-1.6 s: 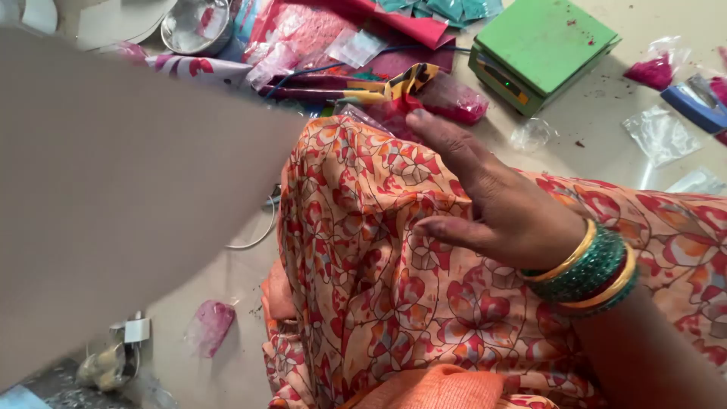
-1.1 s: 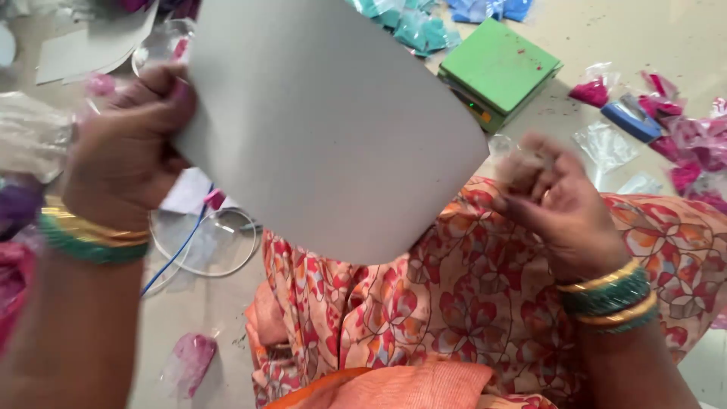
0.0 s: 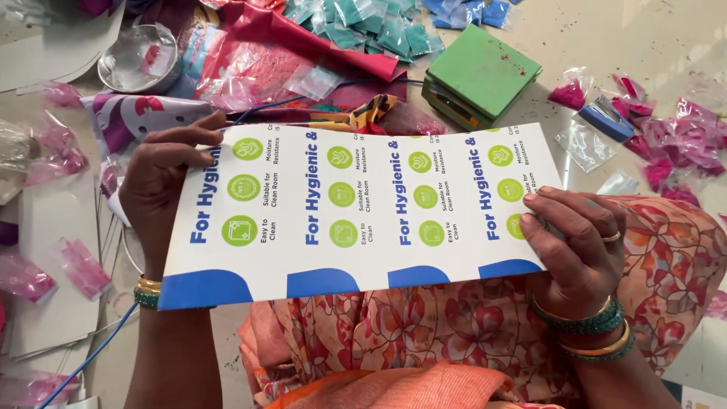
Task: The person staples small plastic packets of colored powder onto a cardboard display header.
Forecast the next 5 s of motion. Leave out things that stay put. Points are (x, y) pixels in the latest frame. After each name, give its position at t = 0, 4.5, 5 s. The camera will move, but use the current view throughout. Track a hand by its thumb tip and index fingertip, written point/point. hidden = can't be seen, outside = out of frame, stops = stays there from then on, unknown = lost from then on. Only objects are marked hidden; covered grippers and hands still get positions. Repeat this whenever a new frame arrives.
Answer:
white cardboard sheet with printed back: (358, 214) (480, 245) (484, 240)
metal hole punch: hidden (264, 227) (191, 244)
left hand: (237, 168)/(203, 158) (269, 240)/(260, 232) (213, 251)/(200, 250)

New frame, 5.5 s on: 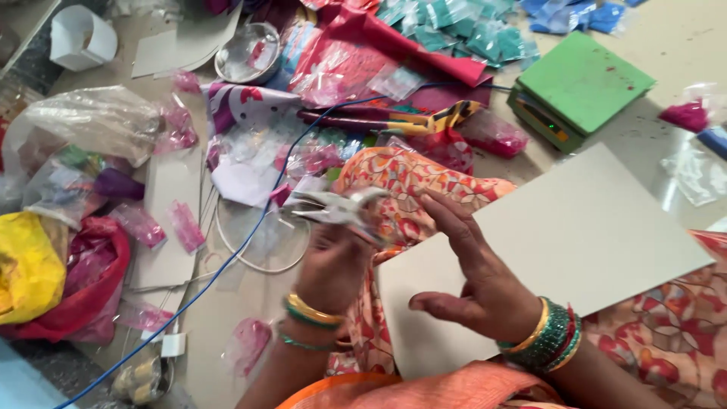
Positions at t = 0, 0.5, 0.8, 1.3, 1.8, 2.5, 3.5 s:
white cardboard sheet with printed back: (557, 250) (557, 250) (557, 250) (530, 267) (550, 236) (569, 241) (571, 246)
metal hole punch: (338, 211) (584, 235) (643, 256) outside outside outside outside
left hand: (350, 230)/(350, 198) (550, 272)/(558, 250) (538, 257)/(537, 244) (546, 196)/(533, 185) (534, 165)/(536, 151) (535, 178)/(541, 168) (533, 190)/(551, 178)
right hand: (414, 303)/(427, 202) (556, 246)/(537, 216) (601, 247)/(572, 250) (678, 268)/(648, 271) outside outside outside

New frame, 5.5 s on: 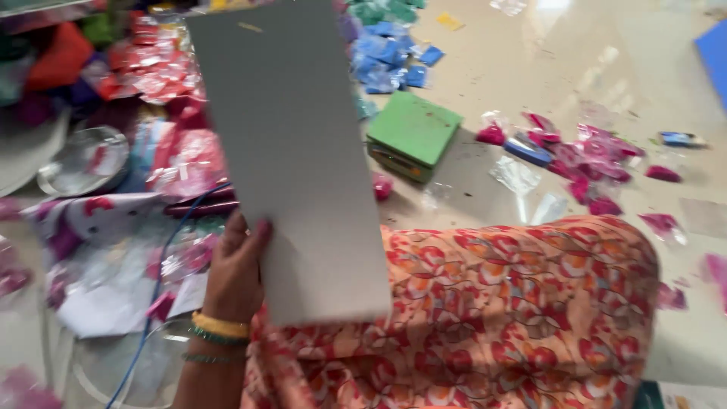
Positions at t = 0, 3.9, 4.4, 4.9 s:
white cardboard sheet with printed back: (293, 159) (391, 121) (332, 98) (365, 131)
left hand: (277, 234)/(286, 219) (377, 147)/(368, 127) (332, 137)/(311, 121) (349, 158)/(347, 137)

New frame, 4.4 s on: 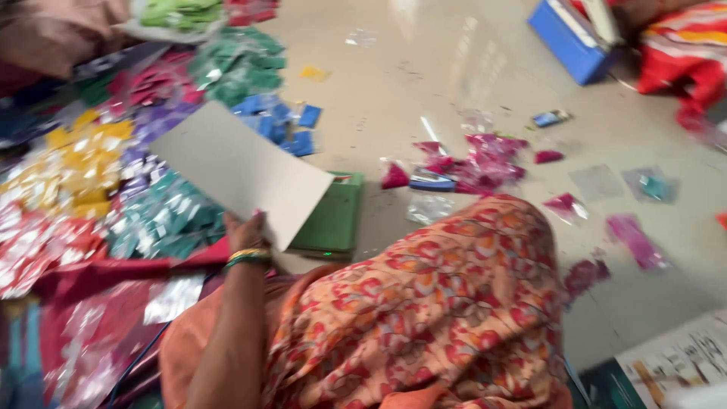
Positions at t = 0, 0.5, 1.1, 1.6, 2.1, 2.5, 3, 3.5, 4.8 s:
white cardboard sheet with printed back: (244, 173) (303, 199) (322, 218) (314, 211) (312, 208) (318, 199) (327, 189) (329, 186) (321, 208)
blue stapler: (432, 182) (432, 182) (447, 196) (445, 200) (462, 205) stops
bunch of pink powder packets: (486, 164) (486, 164) (486, 164) (486, 164) (495, 164) (503, 160) (556, 148) (614, 153) (590, 151)
small blue staple box: (550, 118) (550, 118) (550, 118) (550, 118) (550, 118) (550, 118) (550, 118) (589, 101) (586, 104)
left hand: (261, 214)/(232, 205) (285, 242)/(274, 218) (302, 260)/(284, 240) (308, 253)/(286, 239) (307, 253)/(284, 239) (297, 255)/(277, 238) (291, 253)/(272, 236) stops

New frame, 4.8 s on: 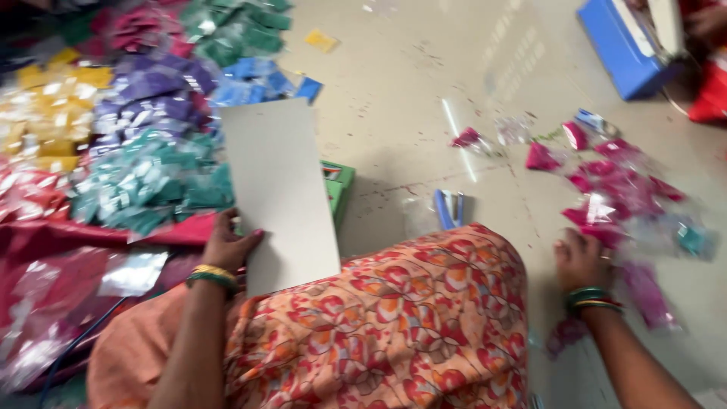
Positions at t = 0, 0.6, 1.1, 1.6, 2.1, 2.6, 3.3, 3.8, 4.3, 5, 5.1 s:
white cardboard sheet with printed back: (281, 195) (271, 167) (231, 156) (230, 167) (279, 181) (284, 184) (278, 178) (266, 172) stops
blue stapler: (449, 209) (449, 209) (468, 192) (424, 146) (414, 102) (365, 124) (334, 157) (320, 176) (325, 187) (316, 214) (315, 209)
left hand: (260, 231)/(240, 210) (266, 208)/(252, 190) (240, 196)/(223, 180) (235, 201)/(220, 187) (268, 210)/(259, 192) (270, 214)/(249, 202) (270, 209)/(251, 199) (259, 192)/(230, 202) (231, 192)/(224, 198) (272, 215)/(272, 203) (270, 212)/(268, 205)
right hand: (559, 245)/(570, 232) (412, 152)/(417, 142) (440, 169)/(451, 145) (414, 157)/(423, 137) (416, 65)/(399, 64) (333, 142)/(323, 102) (297, 174)/(282, 145) (276, 180)/(270, 152) (285, 170)/(281, 174) (283, 222)/(290, 205) (284, 220)/(289, 206)

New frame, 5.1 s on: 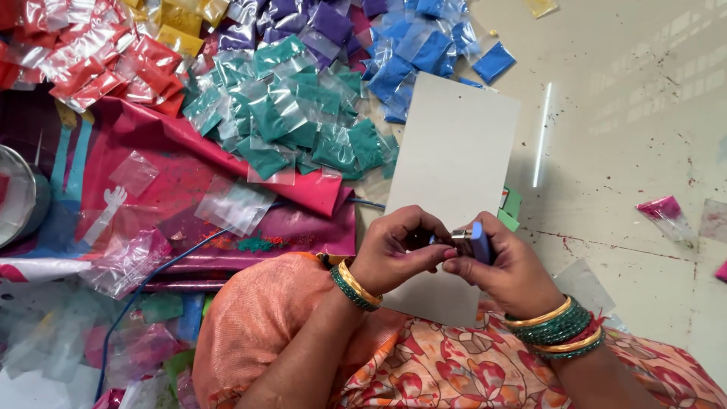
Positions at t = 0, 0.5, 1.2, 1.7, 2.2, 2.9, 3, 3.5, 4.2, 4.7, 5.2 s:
blue stapler: (468, 242) (484, 222) (472, 219) (489, 206) (501, 205) (474, 217) (483, 223) (547, 204) (576, 176) (578, 165) (590, 168)
red powder packet: hidden hidden hidden hidden hidden hidden hidden hidden (174, 46) (160, 39) (157, 98)
left hand: (448, 253)/(444, 240) (449, 246)/(426, 233) (452, 249)/(445, 224) (438, 256)/(439, 236) (408, 212)/(421, 217) (444, 223)/(443, 206) (453, 225)/(451, 215) (432, 172)/(435, 179) (202, 75)/(185, 51) (175, 61)/(151, 52) (164, 124)/(147, 121)
right hand: (452, 262)/(460, 244) (522, 191)/(503, 191) (498, 187)/(470, 187) (531, 177)/(511, 165) (553, 186)/(548, 166) (496, 213)/(477, 185) (489, 228)/(474, 186) (520, 210)/(530, 182) (573, 154)/(554, 158) (572, 149)/(557, 149) (587, 149)/(569, 145)

